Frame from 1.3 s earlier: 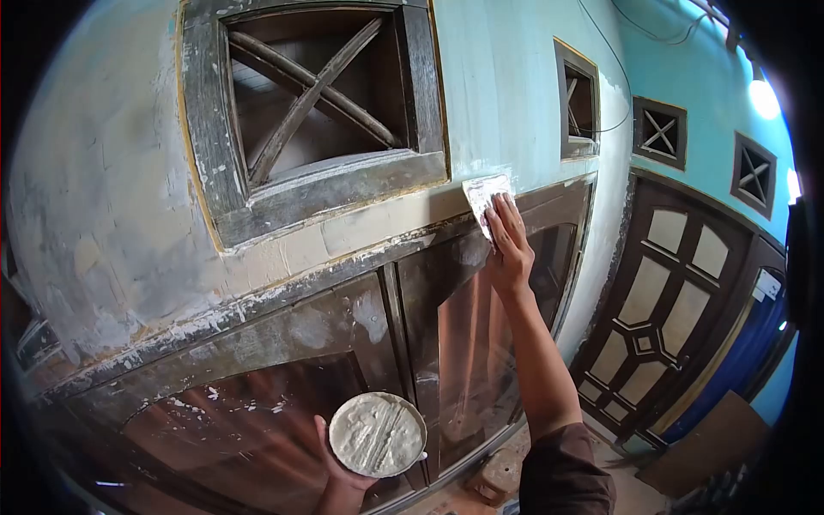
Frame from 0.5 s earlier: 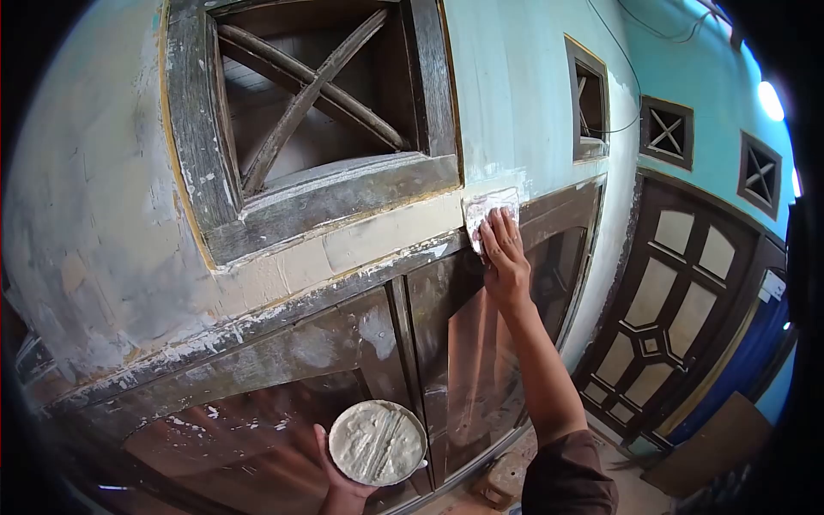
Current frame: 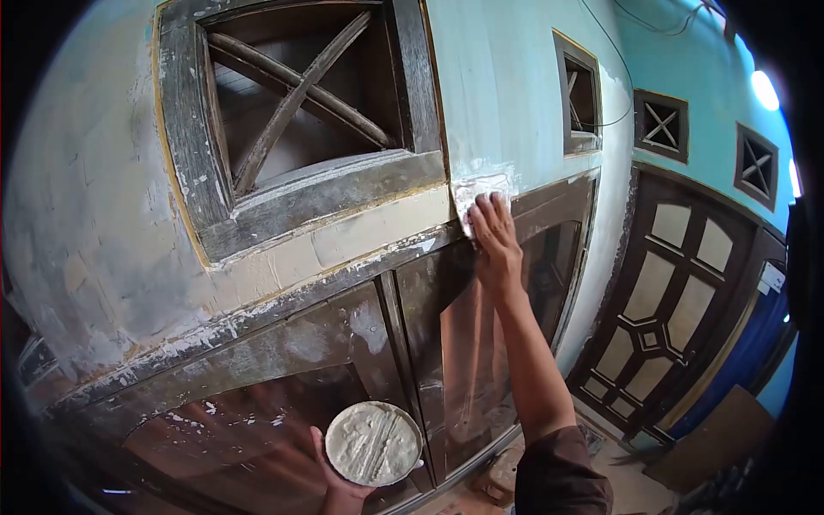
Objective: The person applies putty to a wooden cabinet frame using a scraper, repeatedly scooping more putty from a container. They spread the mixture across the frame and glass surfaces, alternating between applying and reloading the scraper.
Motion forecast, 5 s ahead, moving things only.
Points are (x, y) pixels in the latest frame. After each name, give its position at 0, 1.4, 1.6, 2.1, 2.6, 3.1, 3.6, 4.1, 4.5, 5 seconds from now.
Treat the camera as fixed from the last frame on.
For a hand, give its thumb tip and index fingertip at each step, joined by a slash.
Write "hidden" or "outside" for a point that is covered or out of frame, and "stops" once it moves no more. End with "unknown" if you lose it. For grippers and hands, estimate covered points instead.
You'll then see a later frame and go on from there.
round container of putty: (373, 444) (377, 439) (376, 440) (372, 443) (375, 442) (383, 442) (410, 454) (353, 462) (335, 478) (315, 477)
flat putty scraper: (480, 201) (501, 200) (489, 212) (496, 214) (505, 216) (516, 222) (504, 390) (379, 472) (331, 485) (323, 491)
right hand: (487, 234)/(475, 207) (503, 233)/(498, 209) (489, 241)/(480, 219) (497, 242)/(488, 220) (502, 243)/(498, 223) (524, 249)/(516, 227) (514, 407)/(512, 397) (406, 505)/(384, 487) (368, 511)/(332, 493) outside/(326, 501)

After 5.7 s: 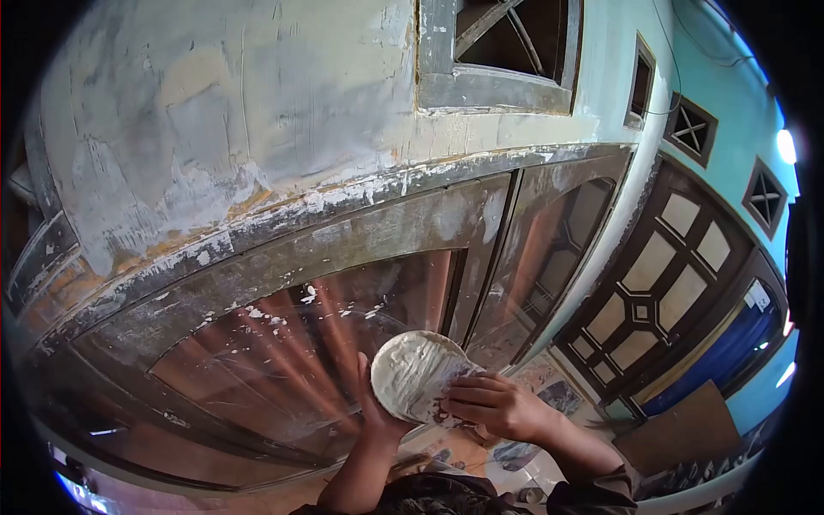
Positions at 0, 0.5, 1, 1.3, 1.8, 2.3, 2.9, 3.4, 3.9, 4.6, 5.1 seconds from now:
round container of putty: (418, 376) (420, 379) (422, 383) (429, 384) (490, 343) (496, 335) (485, 330) stops
flat putty scraper: (444, 391) (446, 392) (497, 338) (543, 323) (593, 270) (598, 149) (586, 132) (580, 156) (581, 139) (573, 151) (569, 148)
right hand: (476, 414)/(448, 400) (483, 416)/(451, 403) (516, 345)/(510, 325) (557, 336)/(551, 317) (602, 285)/(602, 270) (599, 179)/(599, 153) (584, 163)/(583, 135) (575, 179)/(575, 157) (576, 168)/(575, 141) (564, 177)/(566, 151) (562, 174)/(563, 150)

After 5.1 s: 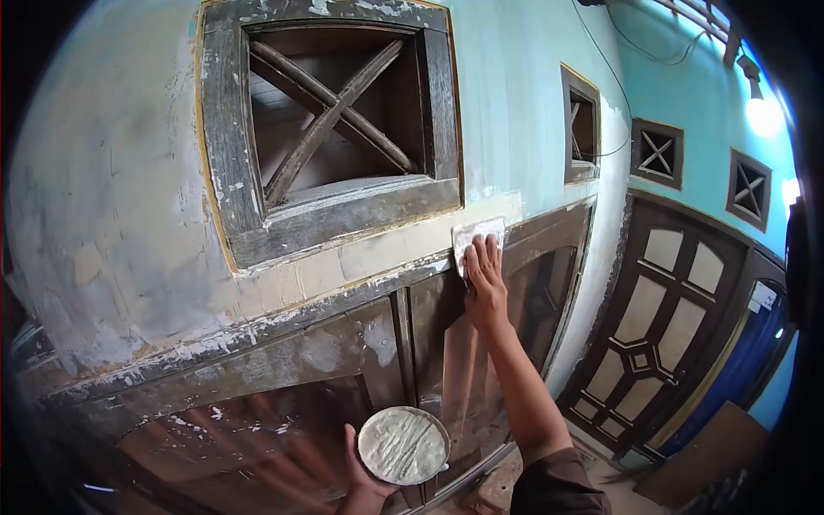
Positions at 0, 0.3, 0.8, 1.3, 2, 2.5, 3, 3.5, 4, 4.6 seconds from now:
round container of putty: (403, 445) (396, 445) (396, 446) (395, 446) (400, 448) (399, 449) (398, 449) (398, 449) (392, 451) (414, 460)
flat putty scraper: (478, 241) (505, 245) (504, 252) (522, 241) (506, 224) (500, 216) (501, 217) (503, 220) (510, 223) (495, 399)
right hand: (475, 272)/(468, 246) (501, 274)/(502, 249) (499, 281)/(500, 258) (520, 265)/(521, 242) (508, 255)/(502, 225) (502, 246)/(495, 220) (502, 248)/(495, 220) (502, 247)/(497, 221) (510, 249)/(503, 222) (505, 411)/(502, 400)

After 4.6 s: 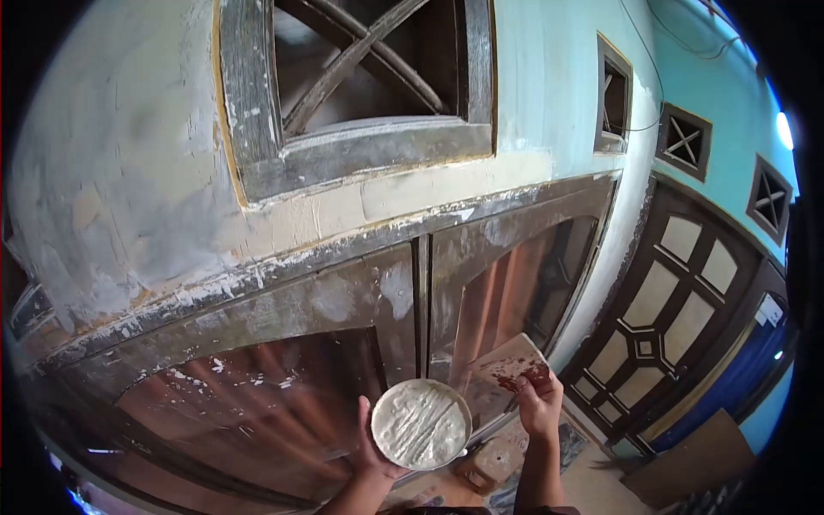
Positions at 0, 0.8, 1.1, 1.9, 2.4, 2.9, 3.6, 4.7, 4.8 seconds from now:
round container of putty: (421, 424) (401, 435) (391, 438) (368, 459) (354, 466) (340, 464) stops
flat putty scraper: (510, 364) (471, 397) (457, 402) (430, 430) (455, 433) (353, 485) (341, 480) (375, 463) (396, 439)
left hand: (358, 402)/(412, 394) (340, 412)/(389, 402) (331, 414)/(378, 405) (314, 424)/(362, 423) (302, 433)/(348, 433) (287, 436)/(338, 432) (280, 434)/(327, 429) stops
right hand: (519, 379)/(518, 367) (478, 410)/(478, 402) (464, 417)/(465, 407) (448, 446)/(433, 429) (461, 445)/(458, 435) (377, 510)/(355, 494) (369, 503)/(345, 488) (395, 477)/(371, 465) (410, 458)/(409, 441)

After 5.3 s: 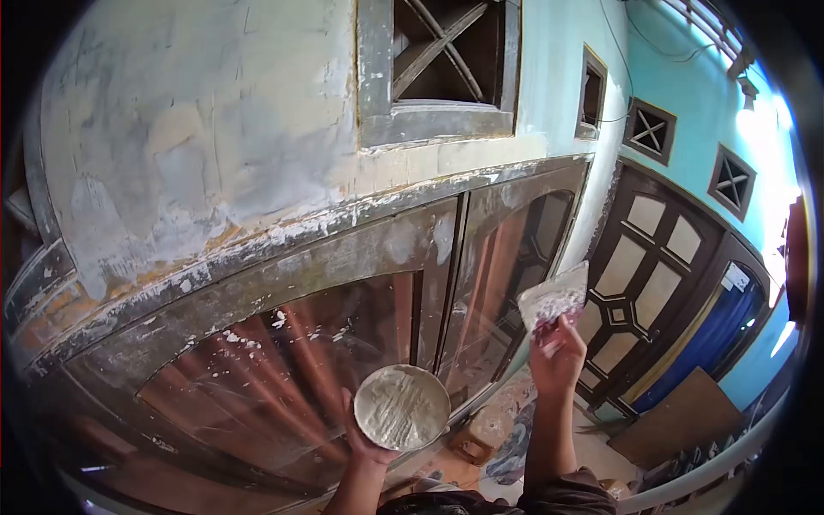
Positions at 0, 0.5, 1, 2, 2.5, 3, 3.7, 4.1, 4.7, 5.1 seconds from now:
round container of putty: (402, 407) (409, 400) (418, 375) (318, 417) (259, 454) (160, 491) (92, 471) (102, 469) (112, 476) (118, 477)
flat putty scraper: (554, 300) (553, 302) (521, 292) (304, 311) (109, 313) (156, 292) (118, 289) (128, 284) (119, 293) (135, 336)
left hand: (341, 393)/(388, 377) (348, 386)/(397, 369) (352, 372)/(396, 350) (257, 426)/(292, 390) (211, 470)/(235, 430) (135, 514)/(131, 472) unknown
right hand: (564, 320)/(561, 307) (566, 318)/(564, 298) (536, 304)/(527, 289) (316, 361)/(293, 305) (126, 374)/(91, 336) (177, 350)/(137, 314) (135, 346)/(98, 313) (140, 338)/(105, 303) (139, 352)/(100, 314) (160, 388)/(118, 360)

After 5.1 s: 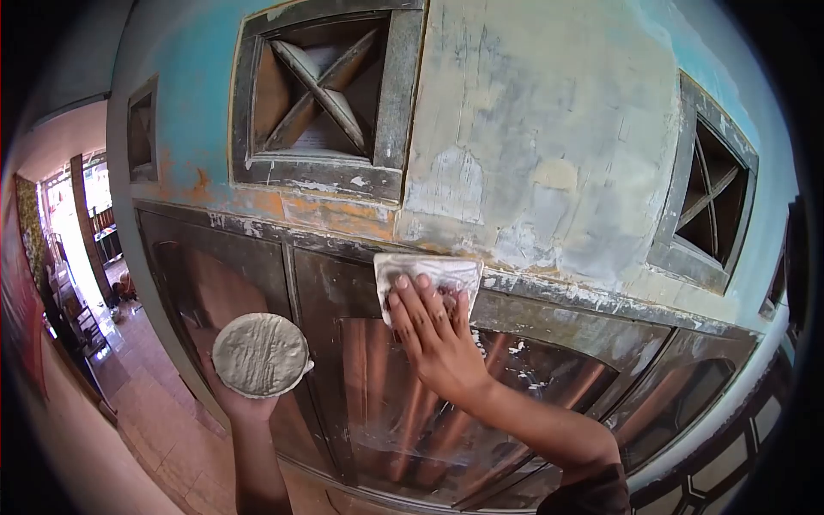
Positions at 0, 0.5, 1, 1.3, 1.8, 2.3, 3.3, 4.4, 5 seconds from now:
round container of putty: (260, 354) (257, 357) (262, 361) (265, 363) (267, 366) (273, 366) (301, 362) (325, 363) (334, 376)
flat putty scraper: (427, 287) (440, 266) (434, 267) (440, 281) (435, 288) (465, 281) (504, 279) (510, 271) (487, 330)
left hand: (202, 350)/(238, 323) (199, 355)/(237, 328) (204, 358)/(238, 333) (204, 359)/(240, 335) (207, 362)/(246, 335) (214, 363)/(251, 336) (239, 357)/(279, 334) (264, 356)/(309, 335) (271, 366)/(316, 343)
right hand: (410, 334)/(398, 292) (421, 315)/(411, 269) (413, 317)/(403, 270) (419, 326)/(411, 284) (413, 336)/(406, 291) (443, 326)/(438, 280) (483, 321)/(487, 277) (483, 317)/(486, 272) (481, 371)/(479, 333)

